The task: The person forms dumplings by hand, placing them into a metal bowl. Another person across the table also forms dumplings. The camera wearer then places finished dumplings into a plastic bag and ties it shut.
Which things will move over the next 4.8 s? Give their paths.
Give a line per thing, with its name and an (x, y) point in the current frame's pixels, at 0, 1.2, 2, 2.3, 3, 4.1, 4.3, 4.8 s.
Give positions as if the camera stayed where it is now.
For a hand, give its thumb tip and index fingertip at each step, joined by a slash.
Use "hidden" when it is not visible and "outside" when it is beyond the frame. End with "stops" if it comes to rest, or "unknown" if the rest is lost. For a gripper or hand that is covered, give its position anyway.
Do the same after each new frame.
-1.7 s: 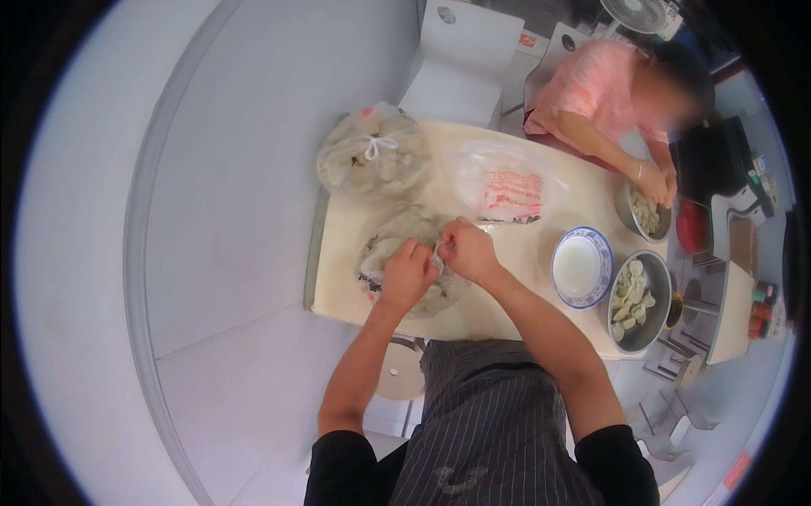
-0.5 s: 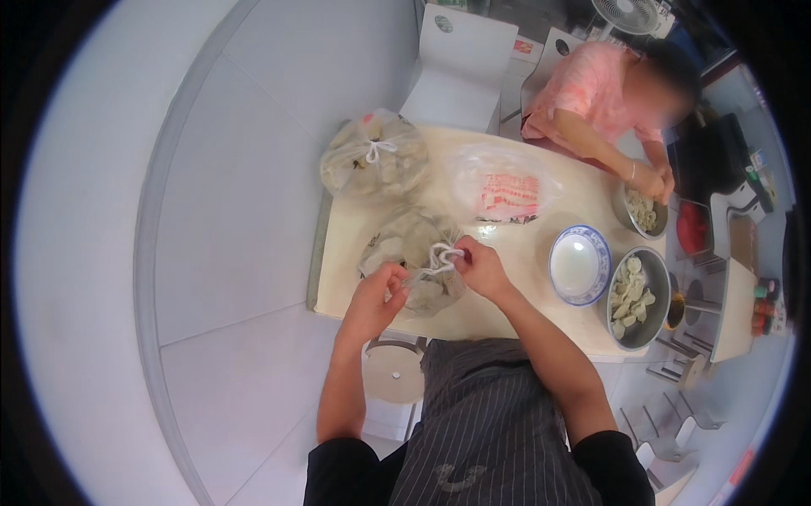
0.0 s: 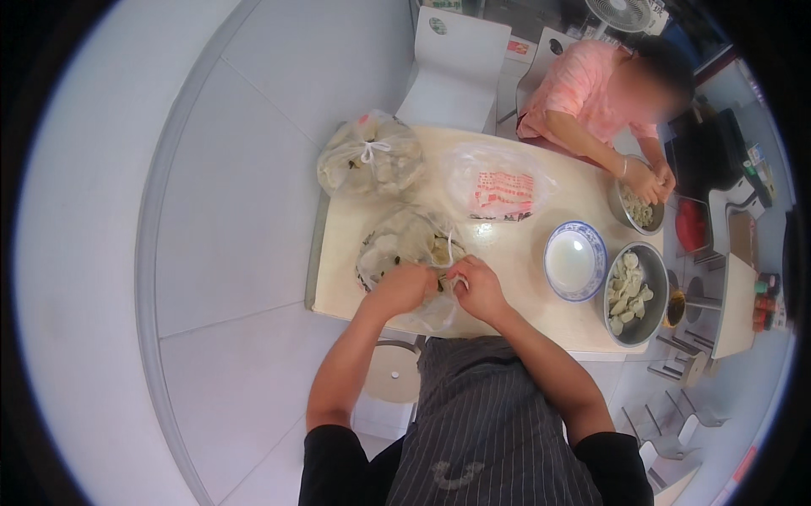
handful of pale vegetable slices: (440, 249) (474, 248) (573, 275) (568, 273) (562, 252) (582, 272) (580, 277) hidden
left hand: (416, 288)/(430, 282) (448, 257)/(438, 239) (597, 272)/(596, 265) (589, 273)/(589, 269) (574, 256)/(570, 254) (610, 269)/(602, 262) (615, 283)/(612, 273) (612, 254)/(600, 261)
right hand: (458, 286)/(454, 276) (482, 249)/(497, 224) (588, 255)/(575, 256) (571, 257)/(562, 258) (569, 245)/(565, 248) (591, 248)/(575, 244) (585, 247)/(574, 245) (594, 249)/(574, 253)

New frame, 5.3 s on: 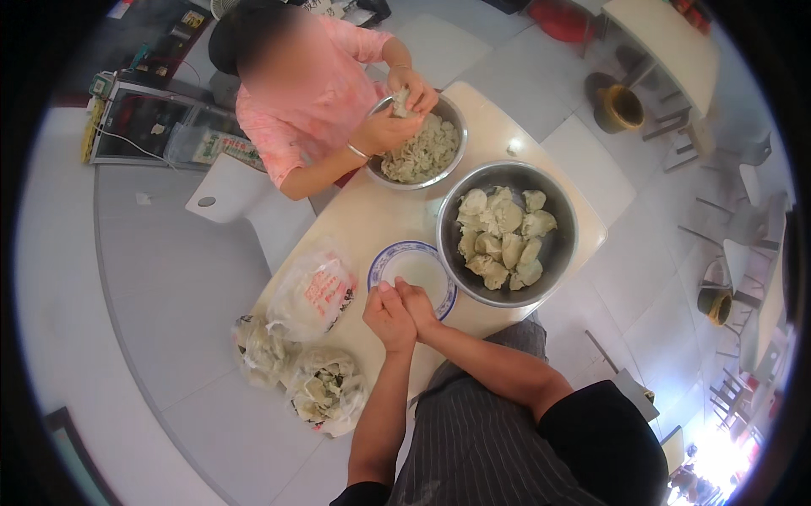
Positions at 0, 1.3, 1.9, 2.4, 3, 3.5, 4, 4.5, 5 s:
left hand: (384, 285)/(396, 298) (388, 274)/(394, 291) (390, 274)/(397, 289) (394, 271)/(399, 289) (414, 270)/(414, 281) (407, 263)/(409, 276) (404, 260)/(407, 272) (402, 261)/(405, 273) (394, 267)/(400, 277)
right hand: (395, 282)/(391, 299) (386, 296)/(382, 303) (390, 295)/(387, 305) (396, 286)/(390, 294) (404, 266)/(395, 276) (399, 267)/(392, 273) (394, 255)/(384, 264) (402, 268)/(392, 276) (395, 270)/(383, 279)

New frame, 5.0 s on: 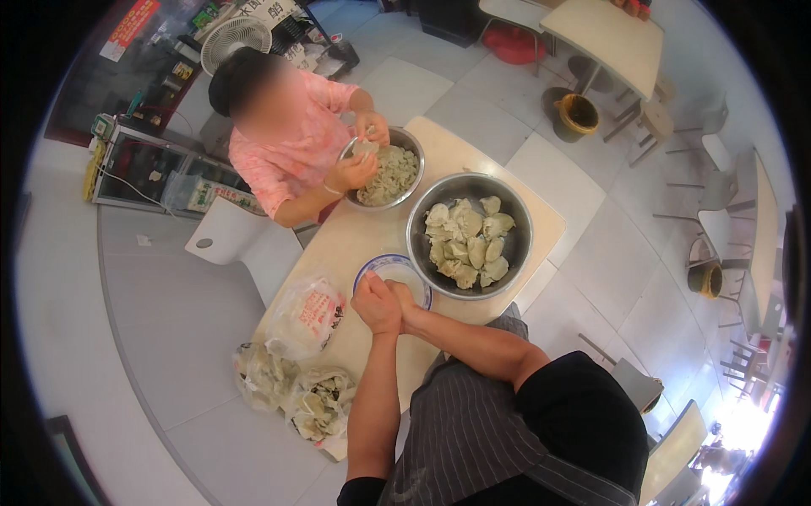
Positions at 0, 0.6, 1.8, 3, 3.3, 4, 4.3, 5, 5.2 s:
left hand: (372, 271)/(379, 283) (368, 276)/(375, 288) (433, 242)/(432, 238) (508, 157)/(516, 166) (450, 67)/(453, 70) (396, 75)/(392, 81) outside outside outside
right hand: (378, 285)/(367, 293) (376, 288)/(362, 298) (483, 218)/(476, 209) (552, 114)/(552, 114) (570, 132)/(572, 135) (444, 9)/(443, 10) outside outside outside

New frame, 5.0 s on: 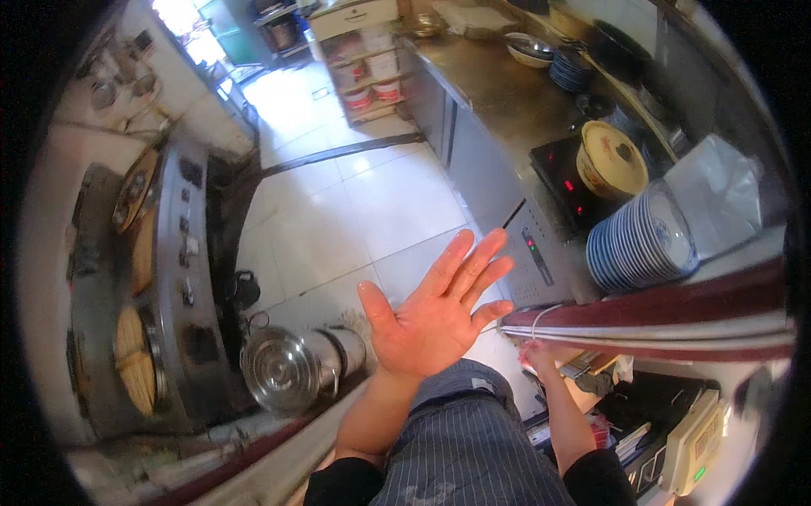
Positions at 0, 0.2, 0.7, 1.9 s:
left hand: (358, 280)/(470, 232) (373, 141)/(454, 119) (477, 51)/(523, 59) (603, 160)/(615, 154)
right hand: (522, 352)/(521, 348) (512, 326)/(511, 327) (502, 293)/(502, 294) (545, 209)/(551, 209)

